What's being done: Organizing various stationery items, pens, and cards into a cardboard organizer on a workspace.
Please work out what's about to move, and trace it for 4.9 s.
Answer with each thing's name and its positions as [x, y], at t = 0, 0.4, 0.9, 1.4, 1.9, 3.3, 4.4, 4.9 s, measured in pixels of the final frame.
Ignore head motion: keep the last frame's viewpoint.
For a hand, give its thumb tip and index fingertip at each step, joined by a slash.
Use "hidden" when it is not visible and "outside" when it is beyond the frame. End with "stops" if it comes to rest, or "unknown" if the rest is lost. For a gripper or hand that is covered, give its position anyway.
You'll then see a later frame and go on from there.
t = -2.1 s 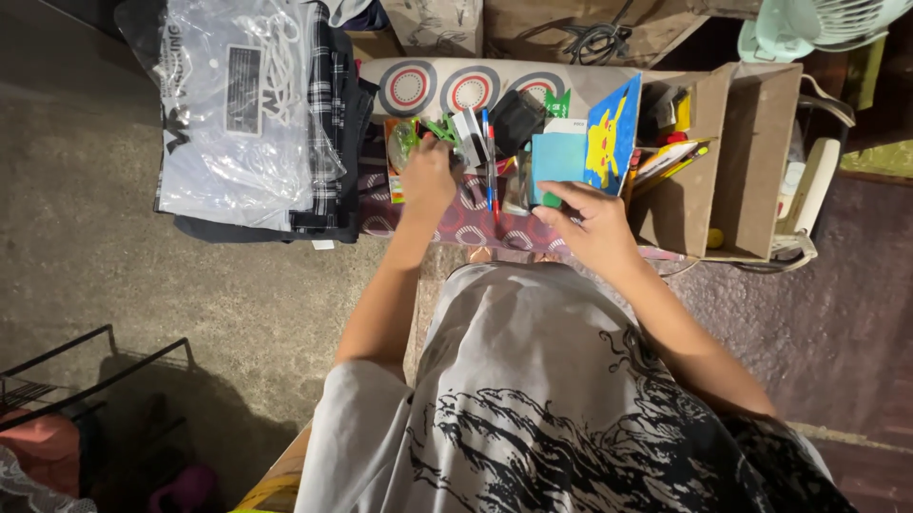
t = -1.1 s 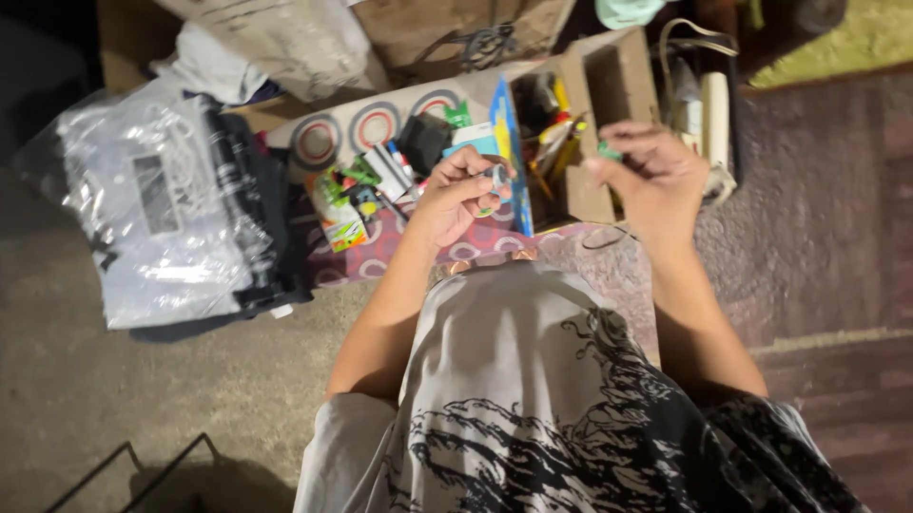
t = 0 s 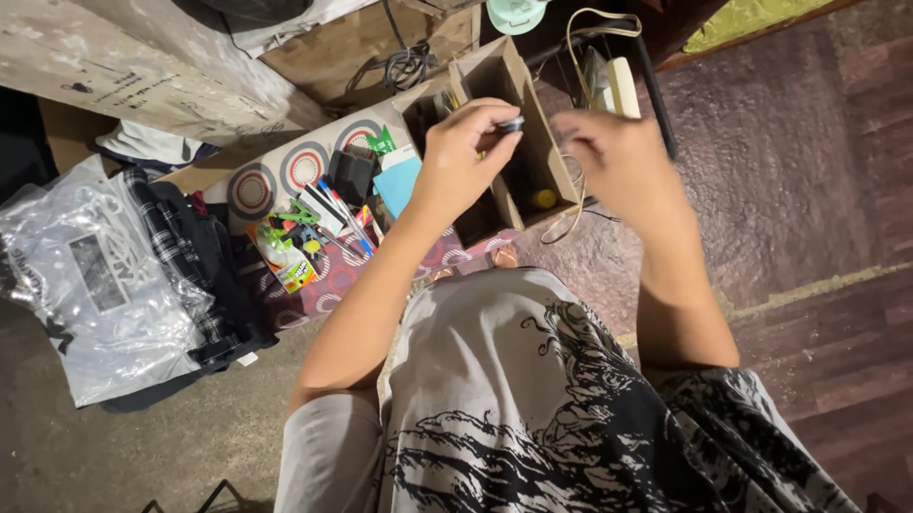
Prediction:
small yellow paint pot: [311, 247] [311, 247] [311, 247] [311, 247] hidden [478, 170] hidden hidden
green and yellow correction tape packet: [282, 256] [282, 256] [282, 256] [282, 256] [282, 256] [282, 256] [270, 253] [262, 255]
left hand: [516, 137]/[514, 112] [520, 148]/[515, 124] [236, 228]/[227, 224] [273, 261]/[262, 257] [292, 242]/[288, 248] [483, 141]/[495, 129] [284, 271]/[256, 266] [281, 277]/[238, 270]
right hand: [569, 147]/[558, 121] [562, 158]/[560, 131] [412, 212]/[399, 165] [342, 257]/[324, 214] [359, 248]/[348, 206] [528, 152]/[532, 135] [349, 267]/[329, 198] [350, 274]/[332, 213]

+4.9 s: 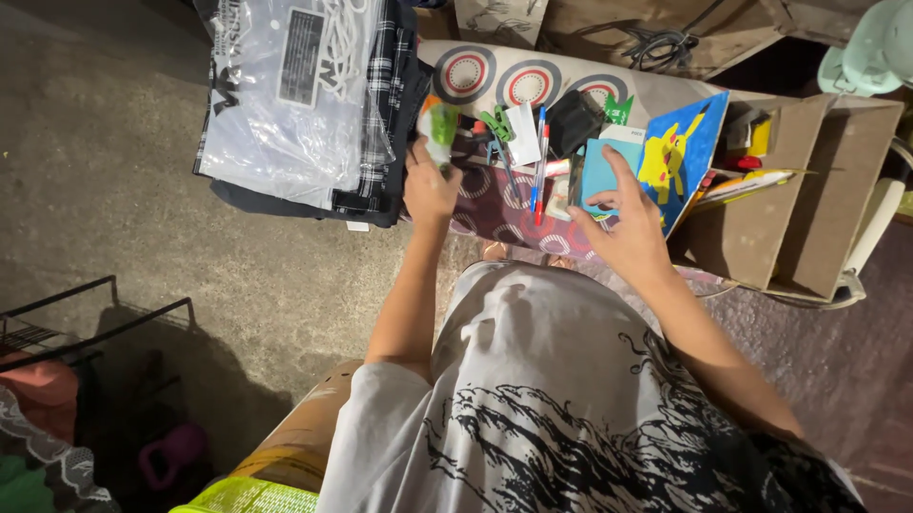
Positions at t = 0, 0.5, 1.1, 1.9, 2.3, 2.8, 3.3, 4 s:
small red paint pot: [478, 128] hidden hidden [779, 200] [856, 214] hidden hidden hidden
left hand: [452, 166]/[422, 134] [483, 144]/[477, 127] [481, 114]/[464, 111] [800, 191]/[808, 188] [884, 215]/[899, 201] [840, 214]/[868, 202] [538, 175]/[530, 177] [547, 197]/[525, 198]
right hand: [573, 213]/[610, 148] [580, 222]/[618, 161] [599, 230]/[637, 176] [806, 199]/[827, 184] outside [888, 213]/[901, 199] [698, 196]/[700, 183] [616, 200]/[618, 187]

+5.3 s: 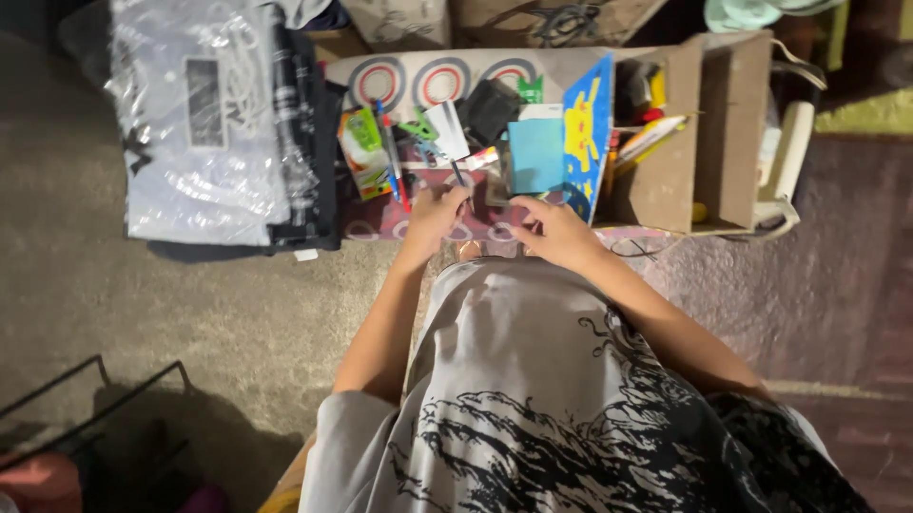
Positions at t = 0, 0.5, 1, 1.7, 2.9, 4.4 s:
thin dark pen: [458, 174] [575, 191] hidden hidden hidden hidden
small white glue bottle: [496, 185] [496, 185] [496, 185] [496, 185] [594, 163] hidden
left hand: [467, 189]/[465, 203] [576, 201]/[573, 190] [570, 191]/[572, 176] [473, 165]/[465, 153] [585, 192]/[565, 185] [521, 129]/[521, 115]
right hand: [514, 232]/[511, 202] [591, 184]/[594, 163] [607, 180]/[623, 164] [582, 193]/[597, 159] [644, 178]/[655, 139] [706, 115]/[717, 97]

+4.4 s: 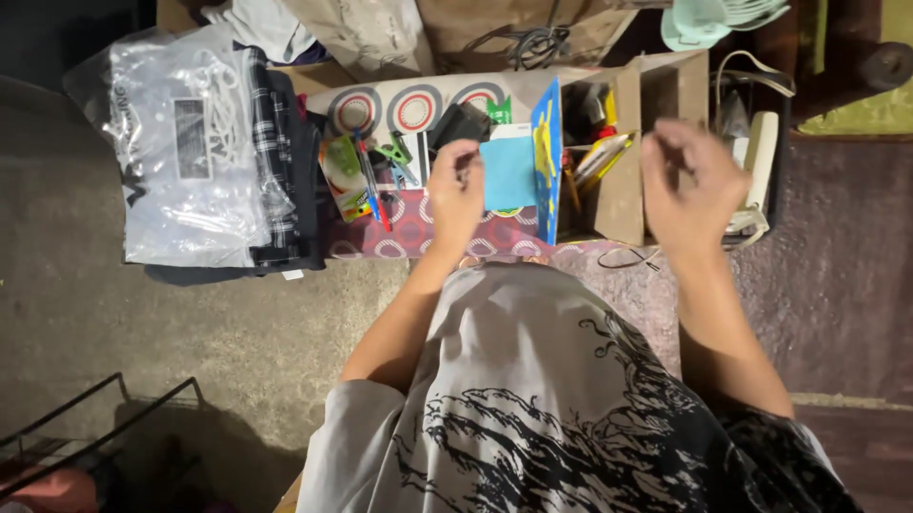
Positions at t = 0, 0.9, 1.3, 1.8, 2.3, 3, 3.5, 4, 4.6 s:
light blue paper pad: [509, 172] [536, 161] [512, 168] stops
religious picture card: hidden [474, 188] [474, 188] [474, 188] [474, 188] [474, 188] [467, 179] [460, 126] [466, 118]
white bank card: [412, 160] [412, 160] [412, 160] [406, 148] [384, 175] [380, 157] stops
left hand: [480, 159]/[479, 146] [539, 207]/[537, 190] [512, 196]/[500, 217] [431, 171]/[413, 159] [381, 186]/[367, 181] [442, 200]/[427, 194] [467, 196]/[460, 199] [446, 134]/[436, 136] [473, 154]/[441, 100]
right hand: [646, 144]/[656, 126] [546, 227]/[551, 206] [532, 236]/[535, 214] [488, 225]/[491, 203] [489, 228]/[493, 207] [501, 232]/[504, 210] [495, 237]/[499, 216] [498, 239]/[501, 216] [506, 237]/[511, 215]

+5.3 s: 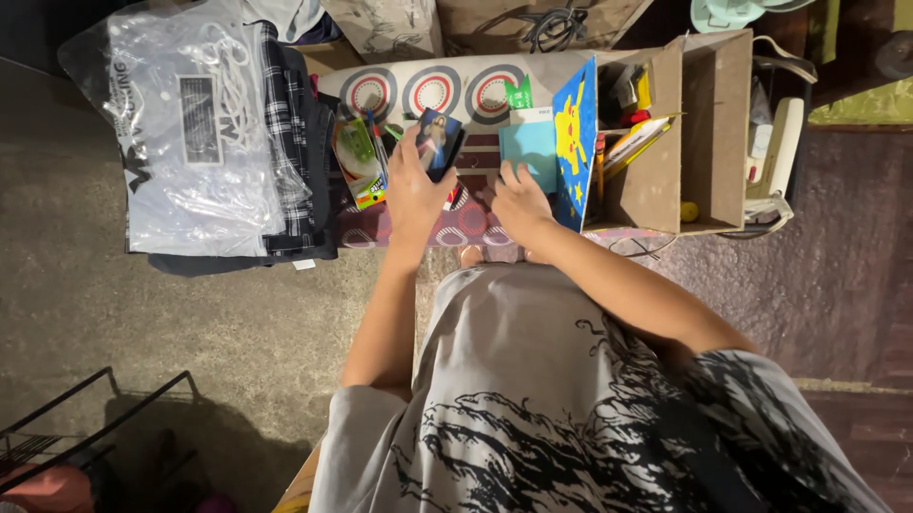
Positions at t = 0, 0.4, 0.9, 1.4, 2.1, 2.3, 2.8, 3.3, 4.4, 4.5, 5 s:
light blue paper pad: [529, 154] [532, 146] [529, 139] [518, 143] [535, 134] [542, 138] [551, 144] [525, 152] [545, 163] [558, 176] [721, 122]
white paper card: [532, 115] [526, 113] [529, 113] [517, 121] [497, 135] [505, 130] [523, 129] [495, 138] [515, 155] [536, 144] [748, 10]
black wallet: [444, 147] [432, 149] [437, 153] [433, 153] [463, 146] [477, 143] [503, 136] [479, 155] [497, 163] [517, 149] [701, 43]
religious picture card: [435, 141] [428, 143] [435, 146] [430, 147] [458, 139] [469, 135] [483, 132] [481, 142] [507, 153] [502, 124] outside
left hand: [452, 171]/[415, 126] [445, 175]/[406, 129] [451, 177]/[414, 133] [444, 177]/[407, 135] [478, 167]/[428, 127] [498, 164]/[442, 122] [515, 161]/[461, 120] [467, 154]/[449, 130] [487, 140]/[485, 129] [484, 107]/[483, 106] outside
right hand: [505, 211]/[497, 194] [512, 192]/[509, 175] [522, 194]/[521, 179] [510, 193]/[506, 178] [511, 173]/[522, 159] [513, 178]/[531, 165] [520, 183]/[542, 172] [503, 189]/[527, 155] [516, 180]/[523, 160] [534, 170]/[541, 150] [696, 103]/[721, 67]

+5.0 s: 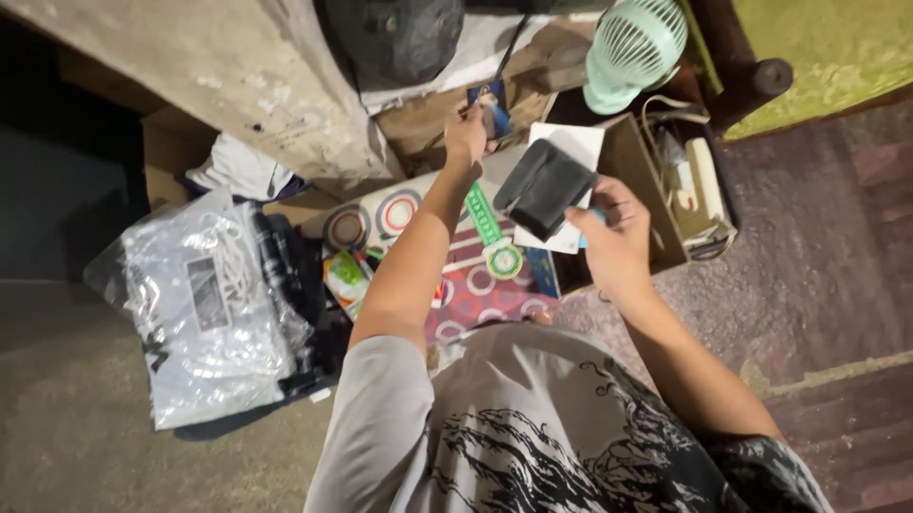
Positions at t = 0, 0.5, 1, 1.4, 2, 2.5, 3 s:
light blue paper pad: [593, 222] [638, 219] [635, 224] [655, 233] [840, 342] outside outside
white paper card: [564, 164] [627, 147] [621, 150] [646, 156] [854, 290] outside outside
black wallet: [544, 188] [604, 169] [597, 177] [626, 177] [807, 286] outside outside
religious picture card: [489, 108] [479, 63] [481, 56] [497, 43] [497, 43] hidden hidden
left hand: [477, 103]/[477, 104] [486, 71]/[467, 65] [494, 72]/[476, 60] [535, 96]/[532, 78] [787, 301]/[786, 276] outside outside
right hand: [569, 214]/[575, 187] [628, 196]/[637, 172] [621, 203]/[630, 177] [650, 205]/[660, 181] [820, 325]/[848, 301] outside outside

